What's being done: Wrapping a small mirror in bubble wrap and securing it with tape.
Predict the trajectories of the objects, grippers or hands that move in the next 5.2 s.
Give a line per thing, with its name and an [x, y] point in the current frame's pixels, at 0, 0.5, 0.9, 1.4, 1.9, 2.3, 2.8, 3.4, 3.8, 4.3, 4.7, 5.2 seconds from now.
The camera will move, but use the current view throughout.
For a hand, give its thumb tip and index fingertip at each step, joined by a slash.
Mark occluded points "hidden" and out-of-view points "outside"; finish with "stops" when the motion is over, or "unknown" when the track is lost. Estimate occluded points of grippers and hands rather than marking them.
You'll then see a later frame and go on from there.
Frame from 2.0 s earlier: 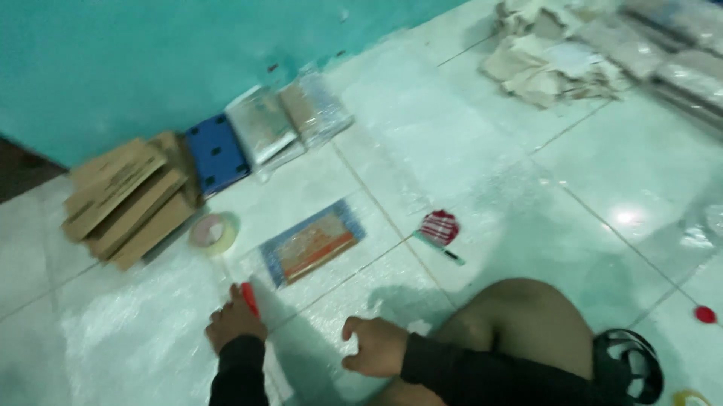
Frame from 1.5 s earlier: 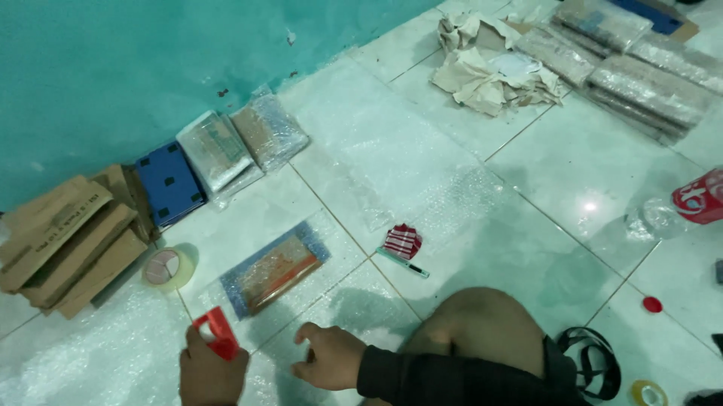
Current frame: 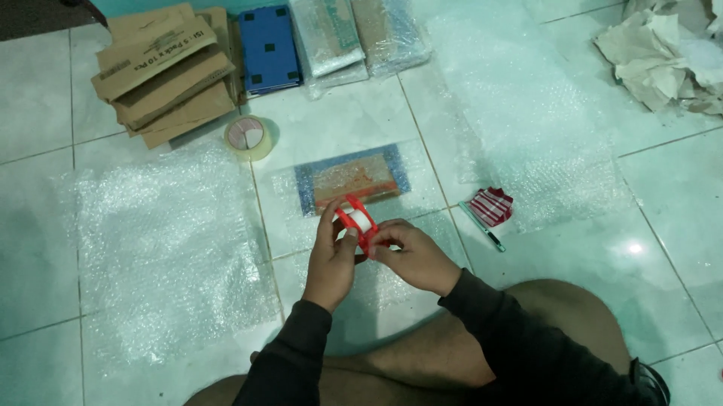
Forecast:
red tape dispenser: [357, 223] [355, 225] [350, 227] [351, 226] [348, 223] [347, 218] [337, 218] [279, 234] [278, 240] [275, 250] stops
strip of clear tape: hidden hidden hidden hidden hidden hidden [372, 249] [374, 278] [371, 272] hidden hidden hidden
left hand: [352, 229]/[341, 195] [341, 226]/[341, 198] [333, 222]/[331, 196] [333, 222]/[332, 197] [331, 218]/[322, 194] [367, 239]/[323, 194] [358, 233]/[311, 197] [291, 253]/[262, 223] [312, 229]/[284, 199] [334, 218]/[317, 179] [326, 211]/[322, 186] [322, 210]/[313, 186]
right hand: [374, 250]/[371, 244] [371, 249]/[374, 263] [366, 250]/[372, 268] [364, 251]/[372, 269] [365, 253]/[373, 268] [365, 251]/[373, 264] [367, 252]/[372, 258] [369, 278]/[368, 285] [364, 275]/[364, 278] [367, 238]/[366, 242] [341, 186]/[349, 175] [333, 180]/[343, 164]

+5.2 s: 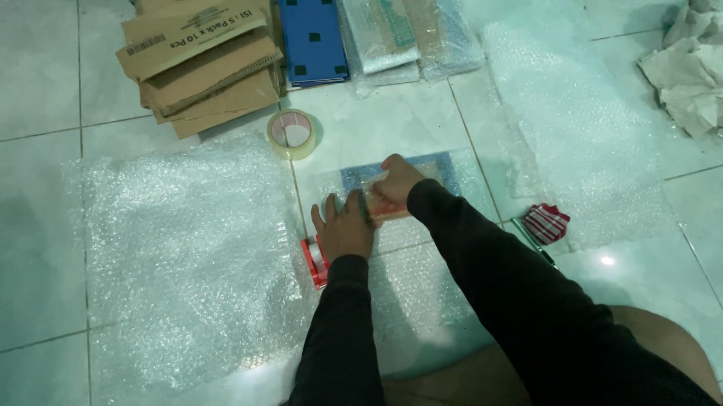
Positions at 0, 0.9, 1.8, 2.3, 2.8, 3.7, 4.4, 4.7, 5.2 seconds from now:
red tape dispenser: [315, 261] [315, 261] [315, 261] [315, 261] [315, 261] [334, 240] [314, 256] stops
left hand: [367, 221]/[358, 194] [367, 220]/[361, 201] [371, 222]/[361, 202] [369, 218]/[362, 201] [366, 217]/[360, 200] [361, 262]/[352, 247] [395, 303]/[377, 281] [408, 302]/[396, 269] [426, 323]/[412, 296]
right hand: [377, 188]/[385, 172] [378, 188]/[387, 173] [371, 180]/[383, 174] [373, 190]/[394, 175] [377, 193]/[399, 175] [504, 286]/[509, 275] [471, 253]/[473, 235] [422, 217]/[415, 173] [419, 209]/[386, 155]

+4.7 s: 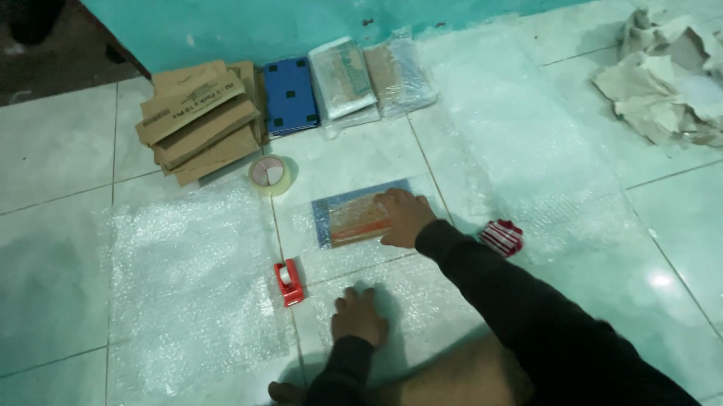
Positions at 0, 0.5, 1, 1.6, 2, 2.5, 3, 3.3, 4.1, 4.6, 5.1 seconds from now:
small mirror in bubble wrap: [365, 214] [369, 214] [370, 214] [374, 248] [379, 266] [373, 268] [376, 259] [379, 243] [373, 248] [385, 278] [380, 279]
left hand: [379, 322]/[369, 291] [396, 342]/[386, 316] [393, 350]/[384, 312] [390, 356]/[386, 311] [392, 365]/[388, 315] [384, 362]/[381, 320] [401, 345]/[388, 297] [401, 328]/[387, 287] [390, 329]/[380, 288] [402, 372]/[396, 371] [364, 298]/[351, 269]
right hand: [388, 240]/[378, 200] [386, 232]/[353, 186] [384, 232]/[361, 186] [384, 254]/[382, 249] [393, 288]/[385, 279] [389, 286]/[374, 232] [395, 268]/[381, 230] [393, 250]/[382, 215] [378, 242]/[376, 230] [409, 292]/[399, 288] [409, 283]/[382, 239]

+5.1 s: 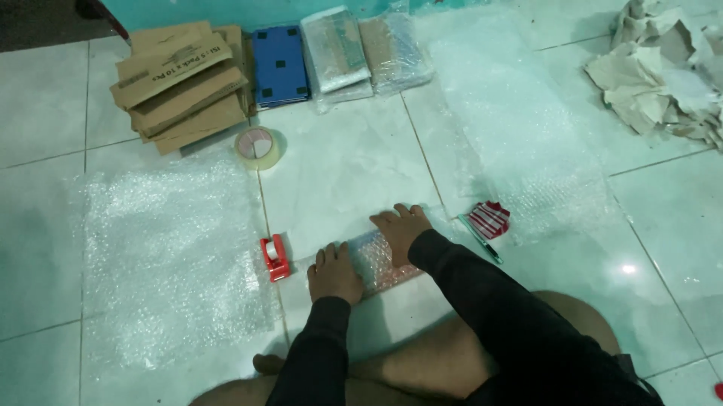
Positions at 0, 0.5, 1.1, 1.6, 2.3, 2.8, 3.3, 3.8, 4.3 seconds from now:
red tape dispenser: [275, 257] [275, 257] [275, 257] [275, 257] [274, 248] [268, 249] [306, 249] [363, 245] [365, 238]
small mirror in bubble wrap: [371, 258] [370, 256] [369, 233] [372, 235] [371, 238] [383, 234] stops
left hand: [355, 276]/[342, 247] [340, 267]/[343, 261] [340, 262]/[344, 260] [347, 267]/[330, 259] [269, 257]/[265, 260] [269, 261]/[275, 261] [292, 262]/[271, 248] [381, 273]/[339, 217] [374, 266]/[346, 213]
right hand: [400, 262]/[374, 218] [401, 252]/[392, 244] [390, 236]/[385, 237] [370, 261]/[367, 244] [297, 263]/[287, 246] [292, 274]/[278, 230] [311, 268]/[325, 218] [376, 271]/[381, 233] [375, 253]/[374, 263]

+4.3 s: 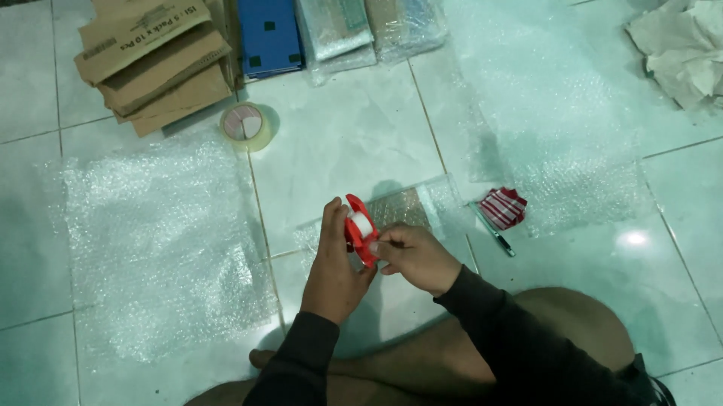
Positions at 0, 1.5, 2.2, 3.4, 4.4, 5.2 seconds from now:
red tape dispenser: [361, 231] [351, 232] [343, 242] [334, 242] [319, 243] [279, 189]
left hand: [371, 260]/[341, 203] [366, 263]/[333, 202] [325, 219]/[328, 212] [355, 238]/[318, 219] [336, 243]/[297, 224] [290, 180]/[263, 169]
right hand: [373, 246]/[372, 255] [370, 259]/[370, 274] [365, 264]/[368, 280] [359, 262]/[361, 277] [377, 263]/[384, 270] [405, 263]/[409, 260]

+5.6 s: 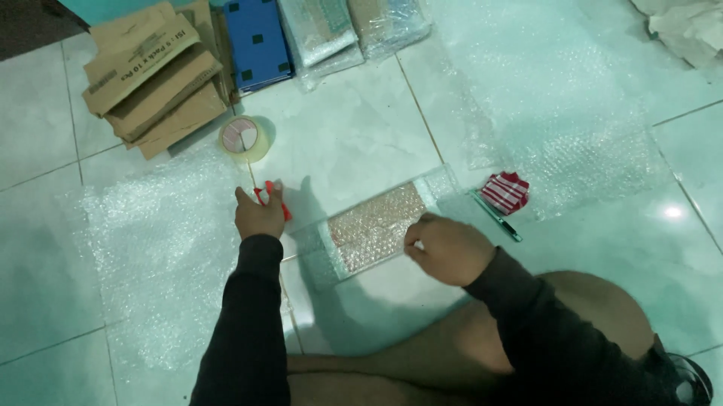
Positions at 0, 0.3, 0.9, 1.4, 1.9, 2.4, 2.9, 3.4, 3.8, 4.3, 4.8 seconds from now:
strip of clear tape: [416, 245] [453, 208] [421, 206] [438, 191] [400, 208] [376, 242] [376, 239] [405, 213] [407, 210] [420, 215] [426, 202]
left hand: [279, 191]/[240, 189] [433, 333]/[420, 294] [404, 288]/[393, 258] [398, 291]/[386, 254] [405, 280]/[387, 245] [376, 246]/[360, 228] [370, 252]/[347, 227] [401, 274]/[376, 246] [425, 285]/[406, 244] [421, 280]/[404, 237] [418, 275]/[399, 234]
right hand: [411, 248]/[410, 248] [464, 211]/[462, 211] [430, 210]/[424, 203] [442, 189]/[440, 185] [408, 209]/[402, 201] [378, 240]/[369, 212] [383, 238]/[376, 216] [413, 210]/[408, 208] [413, 208]/[411, 210] [423, 217]/[423, 208] [427, 202]/[429, 196]

